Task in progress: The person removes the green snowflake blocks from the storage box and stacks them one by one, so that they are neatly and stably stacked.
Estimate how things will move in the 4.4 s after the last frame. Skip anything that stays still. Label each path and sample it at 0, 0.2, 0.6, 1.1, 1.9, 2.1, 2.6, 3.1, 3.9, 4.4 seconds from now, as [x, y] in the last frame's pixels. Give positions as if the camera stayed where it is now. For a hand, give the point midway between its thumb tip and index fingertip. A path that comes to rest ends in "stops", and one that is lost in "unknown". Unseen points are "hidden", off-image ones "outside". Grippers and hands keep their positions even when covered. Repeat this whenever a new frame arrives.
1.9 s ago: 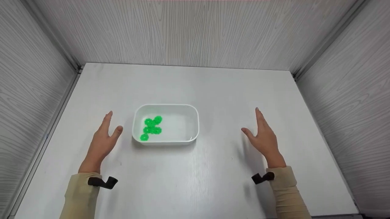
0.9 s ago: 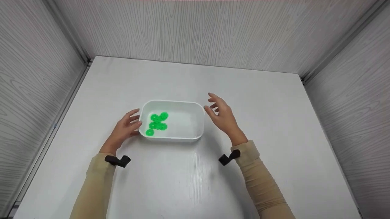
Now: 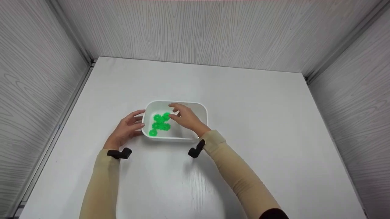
green snowflake block: [167, 116] [167, 116] [167, 116] [163, 118] [162, 119] [162, 119] [167, 115] [176, 110] [212, 111] [232, 118]
right hand: [166, 108] [164, 112] [159, 116] [158, 117] [158, 118] [158, 117] [165, 113] [174, 109] [211, 110] [229, 116]

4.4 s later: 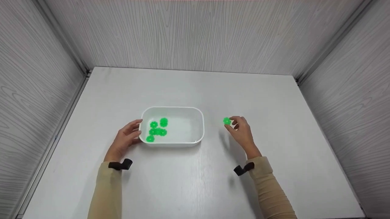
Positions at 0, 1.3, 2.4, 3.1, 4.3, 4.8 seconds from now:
green snowflake block: [227, 121] [235, 135] hidden [234, 136] stops
right hand: [224, 119] [233, 133] [226, 125] [201, 121] [162, 125] [155, 129]

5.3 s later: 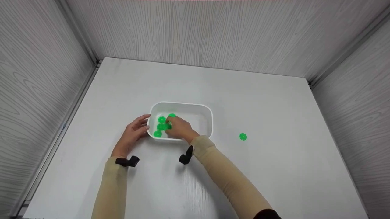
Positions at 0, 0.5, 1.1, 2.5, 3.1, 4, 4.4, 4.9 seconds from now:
green snowflake block: [166, 127] [167, 125] [169, 124] [214, 120] [236, 126] [245, 135] stops
right hand: [163, 125] [163, 123] [166, 122] [211, 117] [233, 123] [242, 133] stops

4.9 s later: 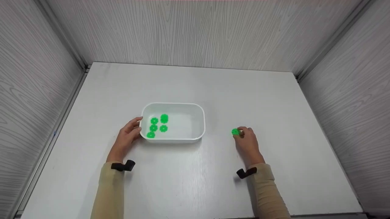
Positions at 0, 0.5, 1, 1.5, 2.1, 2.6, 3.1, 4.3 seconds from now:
right hand: [233, 129] [234, 128] [232, 127] [228, 125] [219, 120] [201, 118] [181, 118] [160, 126]

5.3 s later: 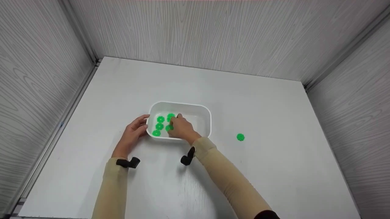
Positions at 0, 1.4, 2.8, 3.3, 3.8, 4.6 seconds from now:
green snowflake block: [169, 128] [179, 117] [230, 124] [243, 131] [244, 135] [241, 136]
right hand: [168, 126] [178, 116] [228, 122] [240, 129] [241, 133] [240, 133]

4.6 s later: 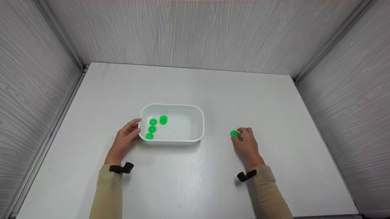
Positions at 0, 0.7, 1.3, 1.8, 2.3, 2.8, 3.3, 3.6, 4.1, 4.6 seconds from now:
right hand: [232, 130] [233, 127] [222, 121] [205, 118] [183, 118] [170, 117] [162, 113] [161, 114] [162, 116] [161, 118]

